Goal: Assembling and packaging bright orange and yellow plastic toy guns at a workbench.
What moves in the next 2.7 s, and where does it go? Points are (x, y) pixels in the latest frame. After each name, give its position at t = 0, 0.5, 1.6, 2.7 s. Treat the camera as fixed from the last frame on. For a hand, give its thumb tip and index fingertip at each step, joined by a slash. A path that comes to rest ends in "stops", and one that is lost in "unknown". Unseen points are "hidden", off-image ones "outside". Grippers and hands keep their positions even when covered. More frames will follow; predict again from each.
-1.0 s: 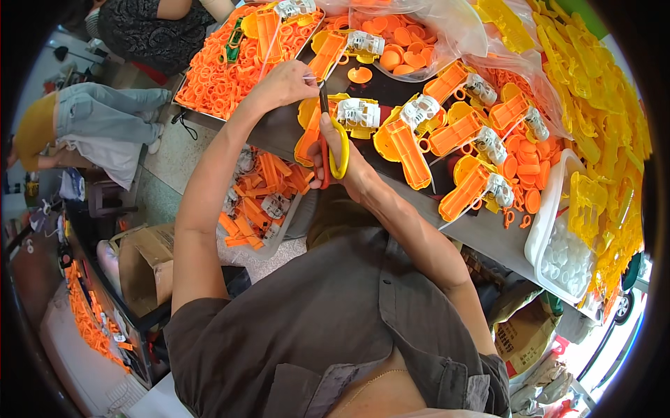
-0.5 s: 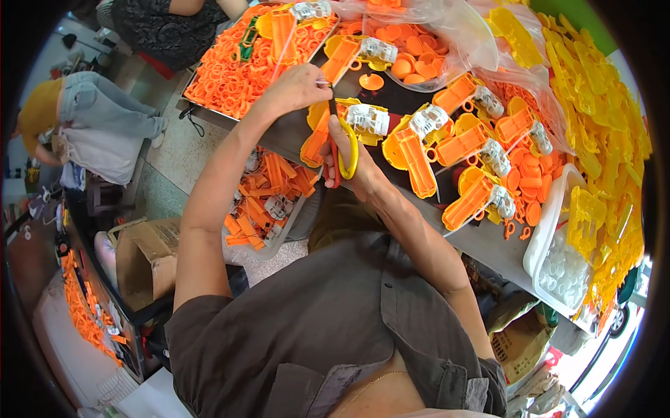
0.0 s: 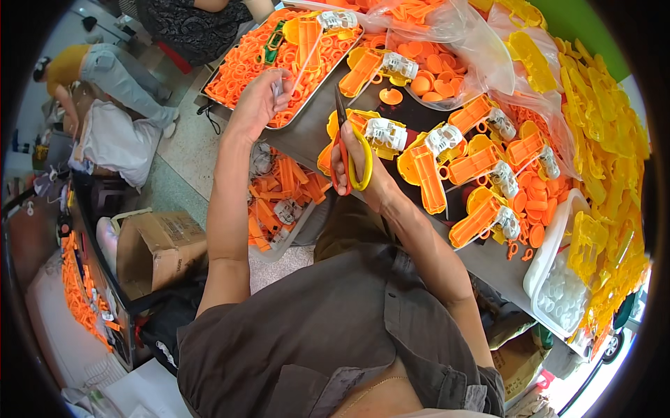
scissors with yellow and red handles: (347, 141) (328, 124) (331, 125) (524, 318)
left hand: (285, 70)/(292, 76) (303, 80)/(293, 78) (310, 73)/(300, 75) (331, 217)/(336, 206)
right hand: (347, 119)/(337, 161) (324, 101)/(317, 144) (311, 105)/(318, 139) (526, 309)/(525, 309)

